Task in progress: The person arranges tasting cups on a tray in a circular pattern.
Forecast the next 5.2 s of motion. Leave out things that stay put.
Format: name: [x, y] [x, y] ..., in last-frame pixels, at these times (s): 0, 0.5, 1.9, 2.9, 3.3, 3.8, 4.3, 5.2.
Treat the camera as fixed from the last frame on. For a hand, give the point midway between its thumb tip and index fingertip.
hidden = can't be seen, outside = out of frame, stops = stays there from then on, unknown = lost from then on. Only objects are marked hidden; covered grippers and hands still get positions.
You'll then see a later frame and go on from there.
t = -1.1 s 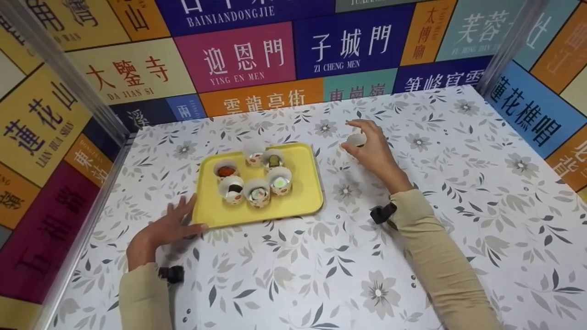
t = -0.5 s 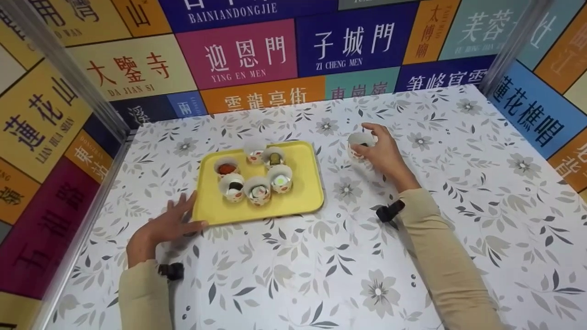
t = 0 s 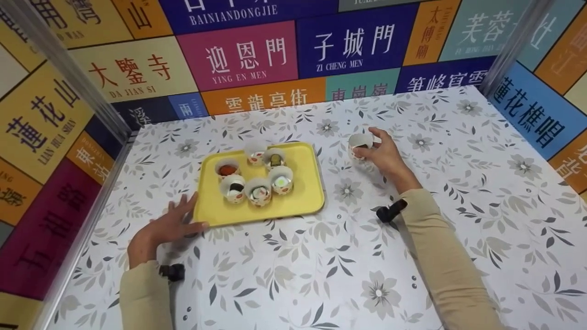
small white paper cup with dark sushi piece: [360, 147] [360, 145] [343, 143] [304, 125] [289, 126] [255, 135] [242, 139] [229, 141]
right hand: [368, 134] [365, 136] [347, 134] [308, 118] [293, 119] [260, 127] [248, 135] [236, 136]

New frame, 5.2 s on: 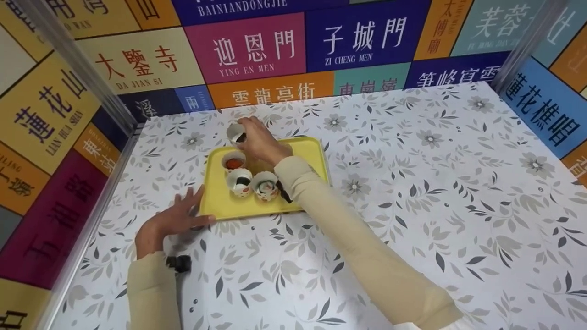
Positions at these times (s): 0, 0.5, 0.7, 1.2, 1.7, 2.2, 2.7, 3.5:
small white paper cup with dark sushi piece: [237, 135] [237, 139] [237, 140] [238, 141] [240, 145] [241, 147] stops
right hand: [243, 129] [242, 139] [244, 138] [246, 137] [245, 142] [251, 144] [252, 135] [276, 134]

